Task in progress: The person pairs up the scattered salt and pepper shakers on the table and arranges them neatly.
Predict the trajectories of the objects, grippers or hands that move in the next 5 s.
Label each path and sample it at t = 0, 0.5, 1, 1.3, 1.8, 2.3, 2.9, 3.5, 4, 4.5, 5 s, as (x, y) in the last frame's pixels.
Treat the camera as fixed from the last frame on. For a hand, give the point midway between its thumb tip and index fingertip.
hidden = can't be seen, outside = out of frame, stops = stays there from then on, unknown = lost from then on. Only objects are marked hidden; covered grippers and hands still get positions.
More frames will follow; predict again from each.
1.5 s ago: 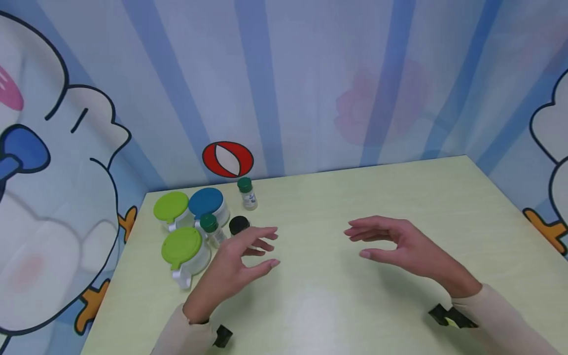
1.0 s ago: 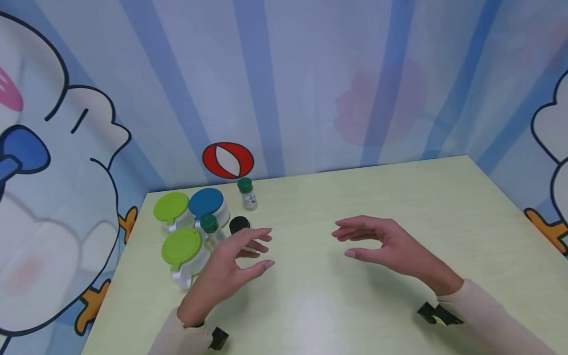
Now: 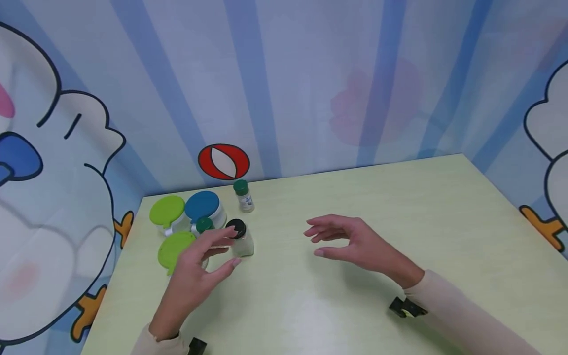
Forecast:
left hand: (241, 239) (226, 237) (209, 235) (202, 234) (190, 232) (188, 236) (189, 237) stops
right hand: (310, 233) (299, 232) (290, 231) (286, 230) (275, 229) (266, 225) (256, 226) (247, 225) (242, 225) (238, 229) (240, 230)

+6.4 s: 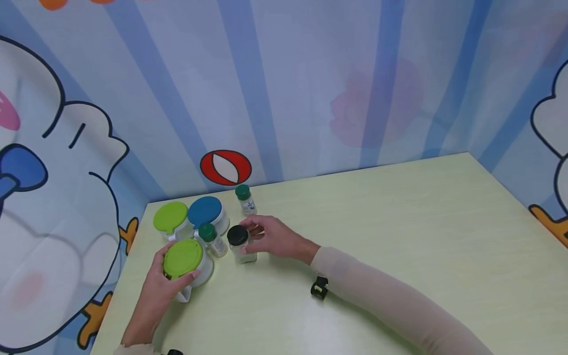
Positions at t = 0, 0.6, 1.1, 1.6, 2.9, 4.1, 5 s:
white container with green lid: (188, 263) (188, 263) (188, 263) hidden (188, 264) (193, 265) (221, 250)
glass shaker with black cap: (241, 244) (242, 243) (241, 243) (241, 244) (240, 244) (259, 239) (284, 230)
right hand: (243, 234) (243, 235) (242, 235) (241, 236) (240, 236) (256, 228) (281, 222)

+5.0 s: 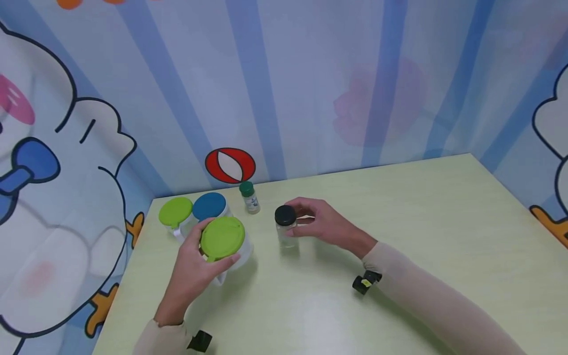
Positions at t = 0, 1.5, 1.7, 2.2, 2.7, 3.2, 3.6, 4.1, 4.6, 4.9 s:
white container with green lid: (225, 245) (282, 227) (290, 223) (308, 219) (321, 217) (332, 213) (342, 210) (356, 206) (370, 205) (374, 206)
glass shaker with black cap: (287, 226) (345, 219) (352, 217) (372, 210) (384, 206) (395, 206) (402, 204) (412, 203) (419, 202) (421, 201)
left hand: (231, 230) (284, 215) (292, 213) (309, 209) (320, 207) (331, 204) (340, 200) (354, 196) (368, 195) (371, 197)
right hand: (284, 218) (340, 212) (347, 211) (365, 205) (378, 199) (387, 199) (396, 197) (405, 196) (411, 194) (412, 193)

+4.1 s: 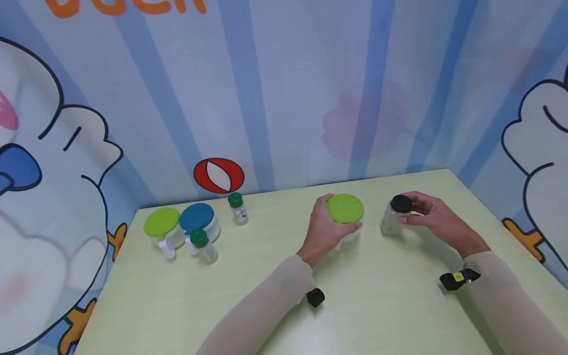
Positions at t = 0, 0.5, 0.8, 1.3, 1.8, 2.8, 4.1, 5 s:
white container with green lid: (343, 216) (357, 215) (360, 217) (365, 218) (372, 222) (379, 226) (390, 228) (391, 228)
glass shaker with black cap: (396, 214) (403, 212) (404, 212) (404, 212) (411, 216) (419, 223) (423, 221) (423, 221)
left hand: (342, 206) (354, 205) (357, 207) (363, 209) (369, 213) (375, 215) (385, 219) (385, 217)
right hand: (389, 206) (395, 204) (396, 204) (396, 205) (402, 209) (410, 215) (413, 212) (414, 210)

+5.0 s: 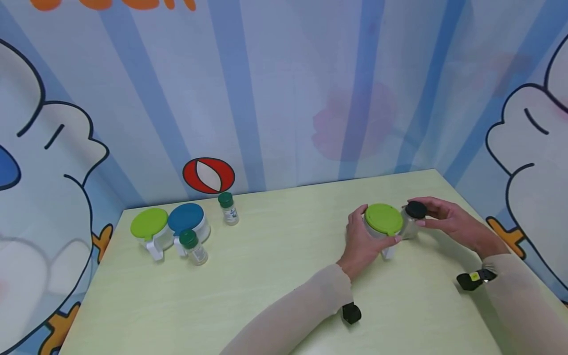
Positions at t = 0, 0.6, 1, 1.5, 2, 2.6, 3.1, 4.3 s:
left hand: (375, 217) (375, 216) (375, 215) (376, 214) (375, 214) (376, 214) (376, 214) (320, 210)
right hand: (403, 209) (403, 209) (404, 209) (405, 208) (404, 207) (404, 207) (405, 206) (381, 194)

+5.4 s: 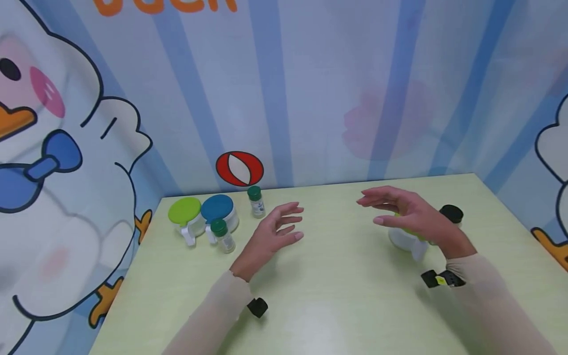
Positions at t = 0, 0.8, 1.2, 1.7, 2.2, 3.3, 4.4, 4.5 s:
left hand: (298, 214) (256, 216) (232, 214) (213, 213) (188, 208) stops
right hand: (363, 205) (328, 216) (313, 220) (301, 221) (297, 220) (282, 218) (271, 202) (270, 200)

